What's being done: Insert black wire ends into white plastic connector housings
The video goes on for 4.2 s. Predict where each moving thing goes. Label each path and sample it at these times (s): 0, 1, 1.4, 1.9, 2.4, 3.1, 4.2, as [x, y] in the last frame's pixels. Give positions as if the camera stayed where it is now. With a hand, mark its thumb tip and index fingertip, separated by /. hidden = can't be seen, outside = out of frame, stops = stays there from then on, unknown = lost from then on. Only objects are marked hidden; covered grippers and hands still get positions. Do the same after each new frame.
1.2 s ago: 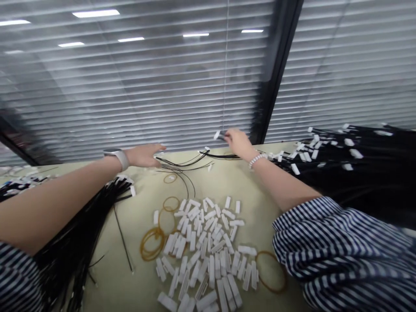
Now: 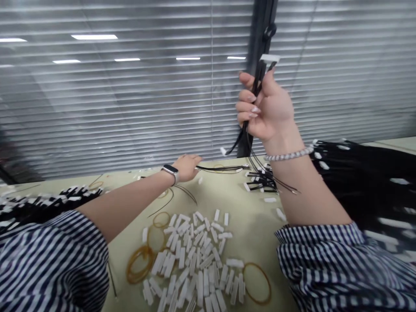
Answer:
black wire harness with white connectors: [250, 113] [274, 120] [277, 126] [284, 137] [264, 183] [156, 153] [139, 169]
left hand: [199, 169]/[203, 160] [198, 160]/[218, 172] [185, 169]/[211, 175] [194, 195]/[205, 183] [171, 171]/[189, 193] [131, 128]/[139, 130] unknown
right hand: [271, 55]/[241, 80] outside/[256, 52] outside/[268, 36] [296, 8]/[250, 48] [213, 113]/[185, 120] [171, 147]/[152, 130] [220, 161]/[218, 164]

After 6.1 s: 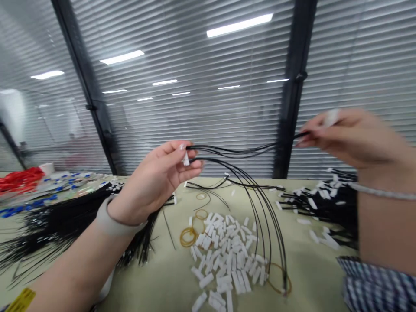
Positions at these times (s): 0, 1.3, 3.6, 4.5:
black wire harness with white connectors: [234, 156] [233, 145] [250, 149] [236, 199]
black wire harness with white connectors: [208, 187] [208, 187] [202, 179] [199, 186]
black wire harness with white connectors: [255, 185] [255, 174] [252, 150] [247, 201]
left hand: [185, 153]/[190, 150] [214, 131]/[213, 129] [186, 168]/[185, 167] [190, 229]/[191, 223]
right hand: [335, 133]/[322, 132] [265, 179]/[266, 176] [250, 152]/[247, 151] [253, 248]/[249, 238]

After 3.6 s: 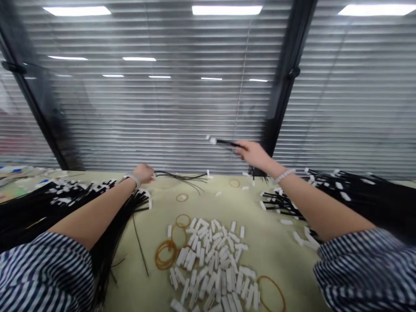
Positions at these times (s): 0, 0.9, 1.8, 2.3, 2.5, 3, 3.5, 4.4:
black wire harness with white connectors: [234, 145] [223, 189] stops
black wire harness with white connectors: [237, 146] [232, 190] stops
left hand: [162, 164]/[160, 163] [167, 247]/[167, 236] [111, 229]/[108, 225] unknown
right hand: [235, 149]/[232, 148] [248, 269]/[240, 253] outside outside outside outside unknown

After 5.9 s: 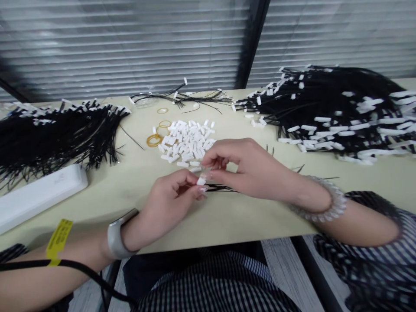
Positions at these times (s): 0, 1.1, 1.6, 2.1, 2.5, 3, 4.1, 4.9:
loose-ended black wire bundle with white connector: [237, 188] [227, 185] [238, 196] [237, 177] [240, 184] [242, 187] [234, 191] [232, 196]
white plastic connector housing: [202, 181] [188, 176] [193, 168] [189, 159] [191, 162] [194, 164] [193, 163] [193, 168]
left hand: [203, 186]/[202, 189] [195, 180]/[194, 180] [198, 177]/[196, 184] [196, 168]/[193, 178] [197, 169]/[196, 178] [200, 171]/[195, 182] [199, 171]/[197, 180] [202, 175]/[197, 188]
right hand: [211, 174]/[205, 174] [218, 175]/[225, 183] [220, 173]/[228, 183] unknown

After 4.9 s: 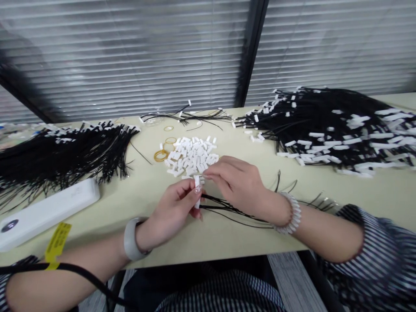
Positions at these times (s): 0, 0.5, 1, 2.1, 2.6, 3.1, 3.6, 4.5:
loose-ended black wire bundle with white connector: [234, 208] [236, 195] [228, 197] [236, 194] [229, 201] [225, 203] [232, 194] [228, 201]
white plastic connector housing: [197, 181] [190, 173] [193, 175] [192, 175] [198, 180] [198, 184] [190, 173] [191, 178]
left hand: [206, 188]/[201, 200] [199, 180]/[196, 188] [201, 182]/[198, 192] [199, 182]/[197, 191] [204, 186]/[200, 197] [205, 191]/[201, 202] [197, 179]/[197, 188] [196, 185]/[197, 190]
right hand: [215, 174]/[204, 177] [230, 172]/[245, 182] [213, 188]/[223, 198] [250, 142]/[251, 114] [218, 170]/[225, 181] [212, 176]/[215, 186] [234, 179]/[258, 190] [215, 191]/[223, 201]

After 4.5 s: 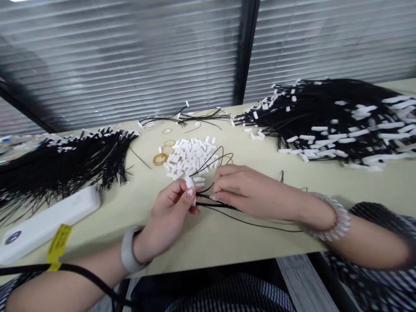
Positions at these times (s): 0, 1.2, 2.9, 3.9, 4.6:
loose-ended black wire bundle with white connector: [228, 204] [228, 194] [227, 194] [226, 199] [225, 203]
white plastic connector housing: [189, 182] [183, 175] [186, 177] [190, 181] [193, 185]
left hand: [194, 189]/[196, 194] [190, 178]/[193, 188] [194, 182]/[196, 190] [197, 186]/[197, 197] [199, 191]/[198, 204]
right hand: [214, 194]/[223, 204] [407, 172]/[302, 164] [277, 134]/[261, 152] [215, 175]/[215, 185] [210, 178]/[211, 186]

